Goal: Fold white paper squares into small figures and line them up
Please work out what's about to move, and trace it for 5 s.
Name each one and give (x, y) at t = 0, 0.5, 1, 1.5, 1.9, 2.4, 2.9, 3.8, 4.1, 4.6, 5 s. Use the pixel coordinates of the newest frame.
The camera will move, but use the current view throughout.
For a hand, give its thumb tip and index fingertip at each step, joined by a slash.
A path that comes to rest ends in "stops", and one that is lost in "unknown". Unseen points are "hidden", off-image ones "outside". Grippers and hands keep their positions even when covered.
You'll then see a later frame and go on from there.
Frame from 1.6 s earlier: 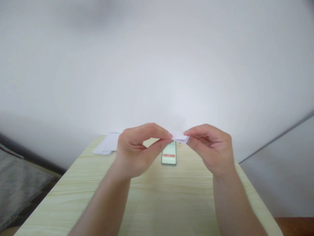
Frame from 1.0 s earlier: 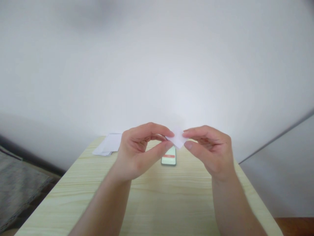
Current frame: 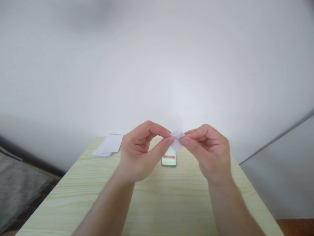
left hand: (173, 142)/(169, 139) (172, 140)/(164, 134) (171, 141)/(168, 136) (175, 150)/(180, 146) (171, 146)/(182, 144) (174, 144)/(185, 146) (177, 145)/(181, 141) (176, 142)/(171, 130) (174, 140)/(174, 137) (175, 140)/(174, 137) (175, 140)/(174, 140)
right hand: (183, 140)/(188, 140) (185, 138)/(188, 134) (183, 143)/(186, 139) (184, 145)/(186, 142) (184, 138)/(183, 139) (187, 137)/(187, 138) (187, 137)/(186, 136) (188, 135)/(187, 135) (184, 137)/(182, 134) (185, 138)/(180, 136) (183, 136)/(184, 131)

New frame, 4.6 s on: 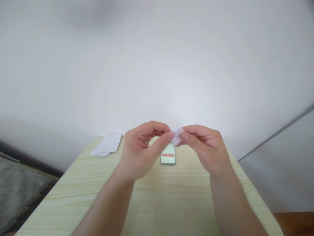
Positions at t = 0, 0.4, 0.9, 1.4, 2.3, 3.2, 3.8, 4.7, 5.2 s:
left hand: (172, 137)/(171, 135) (173, 137)/(172, 137) (172, 138)/(175, 138) (174, 139)/(177, 136) (171, 137)/(172, 134) (172, 138)/(172, 134) (168, 137)/(169, 140) (168, 146)/(170, 153) (169, 145)/(172, 152)
right hand: (183, 135)/(177, 134) (181, 133)/(182, 128) (180, 130)/(179, 129) (182, 129)/(180, 128) (179, 136)/(179, 130) (178, 137)/(176, 136) (177, 138)/(176, 138) (176, 145)/(175, 146) (176, 142)/(174, 142)

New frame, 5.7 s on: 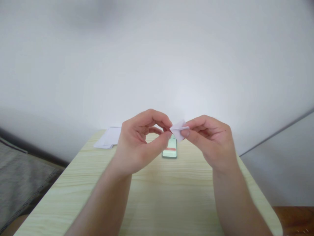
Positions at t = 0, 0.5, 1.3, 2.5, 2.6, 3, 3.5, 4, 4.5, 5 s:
small folded white paper: (179, 130) (180, 130) (177, 138) (182, 131) (181, 132) (179, 134) (178, 132) (178, 135) (176, 131) (177, 132)
left hand: (169, 134)/(171, 128) (171, 132)/(174, 132) (168, 144)/(169, 151) (173, 140)/(174, 146) (172, 139)/(172, 146) (176, 136)/(173, 141) (173, 134)/(172, 139) (175, 136)/(174, 140) (172, 133)/(169, 135) (173, 132)/(170, 138)
right hand: (183, 133)/(184, 129) (179, 135)/(179, 133) (176, 146)/(174, 146) (178, 136)/(185, 128) (181, 132)/(185, 128) (180, 134)/(184, 120) (181, 132)/(181, 119) (181, 130)/(178, 131) stops

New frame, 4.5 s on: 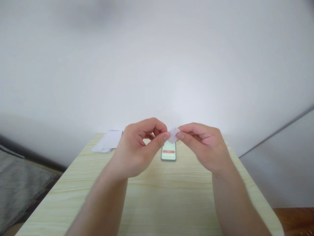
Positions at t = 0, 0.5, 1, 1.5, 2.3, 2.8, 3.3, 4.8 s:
small folded white paper: (174, 135) (175, 135) (172, 145) (173, 141) (178, 132) (175, 128) (176, 129) (172, 138)
left hand: (170, 136)/(167, 139) (171, 136)/(168, 142) (170, 143)/(167, 147) (169, 139)/(168, 145) (173, 136)/(170, 131) (173, 132)/(167, 132) (174, 134)/(166, 134) (170, 135)/(168, 141)
right hand: (178, 135)/(175, 135) (179, 134)/(176, 135) (176, 141)/(175, 148) (176, 136)/(174, 135) (182, 133)/(182, 129) (182, 131)/(184, 132) (181, 132)/(189, 135) (181, 134)/(180, 137)

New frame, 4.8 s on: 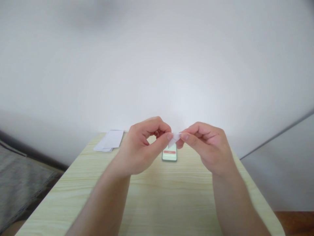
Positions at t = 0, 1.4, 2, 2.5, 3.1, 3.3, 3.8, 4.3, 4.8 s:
small folded white paper: (174, 138) (174, 124) (178, 130) (180, 135) (176, 134) (176, 133) (180, 128) (177, 128) (178, 131)
left hand: (172, 135)/(170, 142) (172, 127)/(169, 131) (173, 130)/(172, 138) (174, 134)/(174, 142) (174, 129)/(172, 136) (173, 130)/(173, 134) (178, 137)/(176, 128) (178, 131)/(175, 127) (176, 132)/(177, 133)
right hand: (183, 135)/(182, 138) (182, 133)/(180, 138) (183, 135)/(182, 135) (183, 137)/(181, 136) (183, 134)/(184, 130) (182, 133)/(185, 130) (183, 129)/(186, 130) (181, 132)/(181, 133) (179, 132)/(180, 133)

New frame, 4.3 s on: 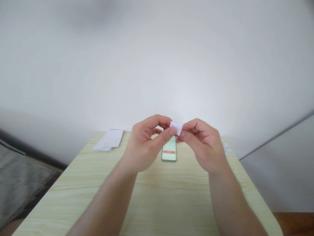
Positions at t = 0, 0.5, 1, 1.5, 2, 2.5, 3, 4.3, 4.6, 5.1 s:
small folded white paper: (177, 128) (178, 131) (177, 133) (176, 136) (173, 139) (173, 140) (174, 141) (177, 132) stops
left hand: (177, 131)/(175, 128) (176, 132)/(176, 133) (175, 133)/(176, 135) (171, 136)/(174, 139) (170, 140)/(174, 145) (168, 141)/(172, 146) (169, 139)/(174, 144) (175, 132)/(176, 130) (171, 133)/(172, 130) (173, 135)/(172, 131)
right hand: (181, 132)/(180, 133) (179, 133)/(180, 133) (175, 138)/(175, 142) (174, 138)/(172, 141) (175, 140)/(174, 145) (177, 142)/(173, 143) (179, 139)/(177, 139) (177, 131)/(179, 130) (176, 135)/(176, 131) (176, 135)/(178, 129)

